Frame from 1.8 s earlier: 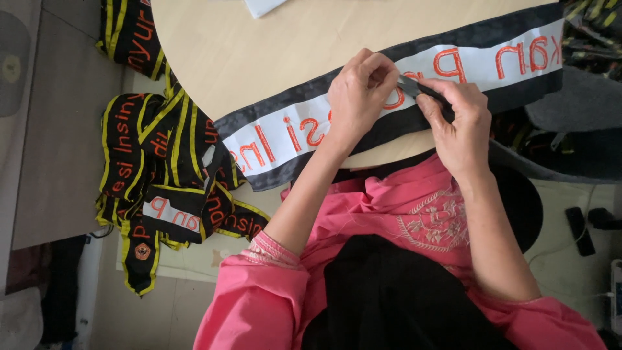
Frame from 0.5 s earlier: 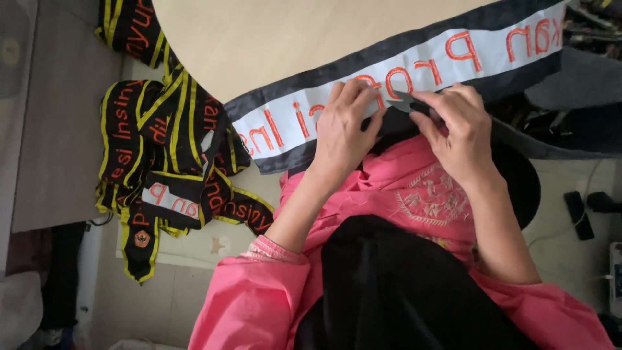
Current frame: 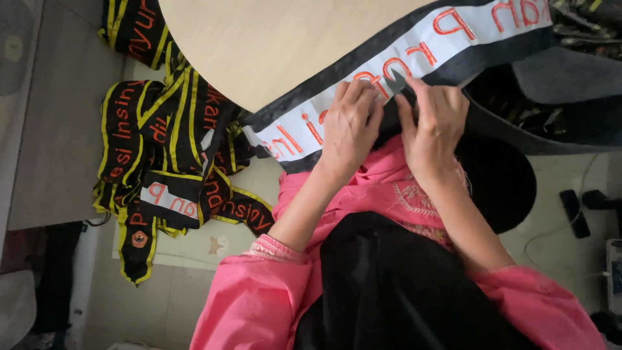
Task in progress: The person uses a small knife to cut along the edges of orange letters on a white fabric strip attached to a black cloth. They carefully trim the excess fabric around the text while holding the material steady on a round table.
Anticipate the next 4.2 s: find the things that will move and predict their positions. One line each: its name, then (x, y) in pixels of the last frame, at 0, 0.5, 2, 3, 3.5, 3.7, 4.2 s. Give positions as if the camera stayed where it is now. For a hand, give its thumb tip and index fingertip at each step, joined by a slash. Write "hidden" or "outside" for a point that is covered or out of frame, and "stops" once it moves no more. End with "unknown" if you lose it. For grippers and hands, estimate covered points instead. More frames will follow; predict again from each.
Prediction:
black sash with white strip and orange letters: (383, 82) (381, 79) (388, 78) (394, 71) stops
small black thread snips: (404, 92) (407, 74) (408, 96) (413, 91) (403, 89) stops
left hand: (382, 100)/(377, 98) (376, 94)/(373, 107) (360, 47)/(363, 53) (377, 93)/(369, 78) (379, 96)/(370, 77) (380, 97)/(367, 82) (377, 86)/(371, 93)
right hand: (397, 95)/(406, 78) (405, 75)/(405, 67) (403, 98)/(406, 86) (409, 93)/(410, 78) (399, 91)/(401, 76) stops

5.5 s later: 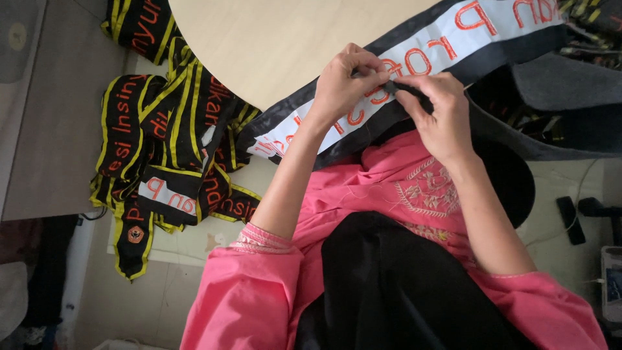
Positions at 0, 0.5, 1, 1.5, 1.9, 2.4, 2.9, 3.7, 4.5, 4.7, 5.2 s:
black sash with white strip and orange letters: (401, 70) (401, 69) (402, 70) (402, 69) (401, 78) (417, 74) (444, 41) (454, 48) (452, 56) stops
small black thread snips: (402, 92) (401, 88) (402, 90) (402, 87) (400, 108) (419, 88) (452, 34) (457, 49) (440, 83) stops
left hand: (388, 77)/(385, 76) (385, 72)/(386, 71) (383, 69)/(383, 70) (383, 66)/(383, 68) (424, 55)/(419, 52) (374, 137)/(355, 106) (415, 83)/(399, 47) (409, 80)/(404, 67) (406, 83)/(400, 71) (405, 84)/(399, 73) (406, 84)/(401, 77)
right hand: (399, 93)/(397, 80) (393, 92)/(396, 77) (398, 96)/(399, 80) (397, 89)/(397, 80) (396, 113)/(405, 88) (414, 95)/(419, 78) (443, 34)/(443, 22) (451, 51)/(450, 40) (437, 91)/(441, 75) (436, 90)/(442, 75) (431, 87)/(438, 77)

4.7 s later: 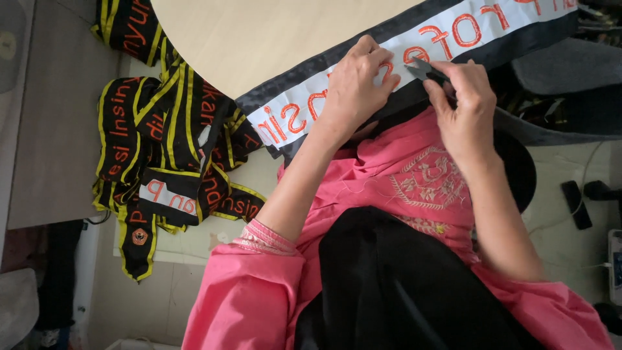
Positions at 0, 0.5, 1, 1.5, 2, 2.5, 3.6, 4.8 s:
small black thread snips: (430, 74) (425, 74) (422, 73) (419, 71) (415, 64) (425, 57) (437, 60) (413, 76)
left hand: (394, 74)/(388, 63) (395, 74)/(390, 67) (394, 74)/(392, 66) (394, 74)/(390, 67) (393, 74)/(386, 72) (410, 67)/(391, 59) (400, 61)/(392, 64) (395, 46)/(389, 51)
right hand: (425, 80)/(431, 64) (419, 76)/(426, 66) (416, 77)/(423, 64) (412, 74)/(419, 59) (412, 70)/(415, 55) (422, 65)/(426, 51) (436, 67)/(438, 53) (410, 78)/(413, 68)

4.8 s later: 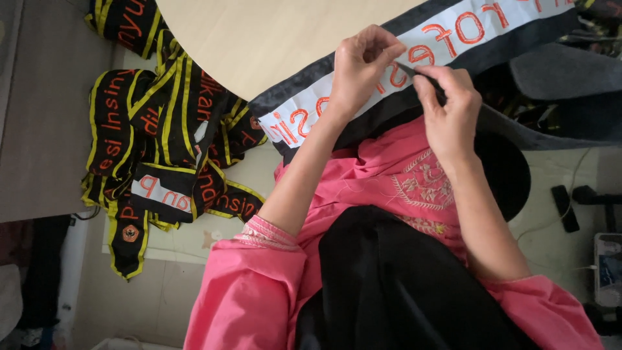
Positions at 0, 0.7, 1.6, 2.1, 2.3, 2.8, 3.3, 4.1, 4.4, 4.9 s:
small black thread snips: (420, 76) (427, 66) (426, 75) (422, 76) (412, 74) (408, 77) (396, 76) (393, 71) (421, 51) (437, 65)
left hand: (403, 45)/(397, 51) (388, 65)/(383, 69) (369, 46)/(370, 54) (360, 64)/(362, 56) (362, 59)/(365, 66) (367, 72)/(363, 76) (360, 59)/(358, 64) (358, 53)/(358, 60) (373, 69)/(371, 75) (381, 86)/(372, 92)
right hand: (417, 78)/(420, 68) (421, 75)/(428, 59) (423, 81)/(425, 65) (419, 82)/(422, 66) (409, 80)/(410, 66) (405, 83)/(409, 67) (392, 81)/(395, 66) (393, 71)/(389, 63) (426, 56)/(422, 45) (431, 71)/(431, 56)

